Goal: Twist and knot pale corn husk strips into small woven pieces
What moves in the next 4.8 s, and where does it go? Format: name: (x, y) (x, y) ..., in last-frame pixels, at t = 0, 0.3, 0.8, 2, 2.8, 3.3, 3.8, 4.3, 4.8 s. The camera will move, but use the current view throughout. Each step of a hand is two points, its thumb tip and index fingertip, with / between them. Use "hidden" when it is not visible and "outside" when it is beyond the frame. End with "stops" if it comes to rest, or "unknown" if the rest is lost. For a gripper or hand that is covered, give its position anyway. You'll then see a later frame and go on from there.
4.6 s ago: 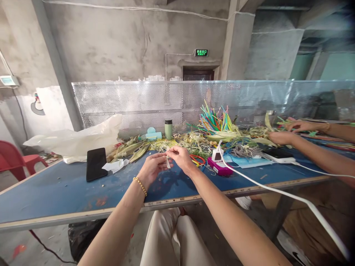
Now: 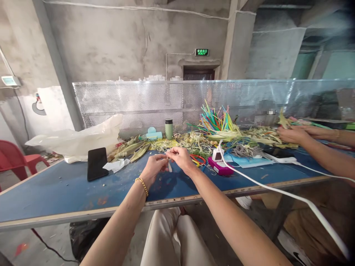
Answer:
pale corn husk strip: (169, 162) (167, 158) (165, 154) (166, 159) (166, 158) (166, 158) (166, 155) (168, 160) (164, 154)
left hand: (169, 162)/(170, 159) (169, 158)/(167, 151) (169, 155)/(166, 154) (168, 160)/(164, 162) (168, 159)/(165, 161) (168, 160)/(165, 162) (168, 160)/(168, 156) (171, 159)/(170, 159) (169, 156)/(167, 159)

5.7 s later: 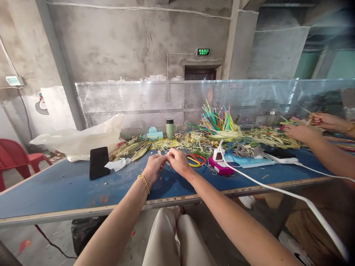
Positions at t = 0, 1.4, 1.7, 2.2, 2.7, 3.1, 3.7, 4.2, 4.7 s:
left hand: (168, 158)/(165, 161) (170, 158)/(168, 158) (167, 151)/(167, 156) (171, 155)/(169, 158) (171, 155)/(168, 159) (169, 157)/(169, 156) (173, 157)/(169, 160) (172, 157)/(172, 159) (172, 158)/(171, 162)
right hand: (166, 155)/(169, 159) (167, 153)/(170, 156) (169, 150)/(172, 153) (168, 152)/(171, 156) (169, 152)/(171, 155) (173, 150)/(175, 153) (169, 152)/(174, 155) stops

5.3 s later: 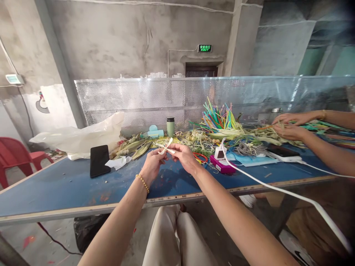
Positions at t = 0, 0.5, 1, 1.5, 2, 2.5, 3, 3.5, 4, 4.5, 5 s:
pale corn husk strip: (166, 148) (168, 150) (166, 151) (168, 149) (168, 147) (166, 147) (166, 149) (166, 148) (166, 151) (169, 150) (172, 153)
left hand: (169, 152)/(167, 154) (170, 155)/(168, 159) (170, 151)/(172, 157) (167, 156)/(168, 162) (170, 154)/(170, 159) (171, 153)/(170, 158) (171, 154)/(171, 155) (167, 154)/(171, 153) (171, 154)/(169, 157) (172, 155)/(173, 156) (173, 152)/(172, 158)
right hand: (168, 150)/(166, 149) (166, 150)/(167, 153) (167, 148)/(168, 150) (166, 150)/(169, 153) (168, 148)/(168, 150) (167, 150)/(169, 153) (168, 150)/(169, 151) (173, 143)/(169, 147) (168, 152)/(168, 154) (169, 149)/(171, 153) (170, 149)/(171, 153)

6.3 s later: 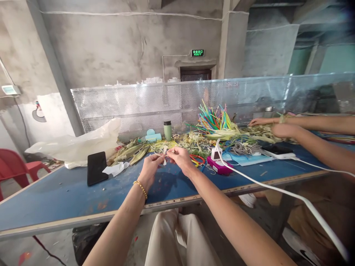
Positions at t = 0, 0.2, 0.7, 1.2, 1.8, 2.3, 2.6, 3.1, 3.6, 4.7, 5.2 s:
pale corn husk strip: (165, 155) (166, 158) (167, 162) (167, 161) (167, 160) (165, 157) stops
left hand: (168, 155)/(166, 161) (169, 157)/(166, 164) (171, 160)/(167, 163) (167, 160)/(168, 160) (166, 160)/(167, 160) (165, 159)/(163, 157) (165, 159)/(165, 158) (169, 158)/(166, 158) (169, 158)/(166, 158) (166, 156)/(163, 153) (168, 158)/(165, 155)
right hand: (166, 153)/(167, 154) (167, 152)/(168, 154) (167, 151)/(168, 154) (168, 148)/(165, 155) (165, 155)/(165, 152) (164, 155)/(166, 159) (163, 156)/(166, 160) (164, 158)/(166, 161) (165, 160)/(165, 161) (165, 156)/(165, 160) (166, 158)/(167, 161)

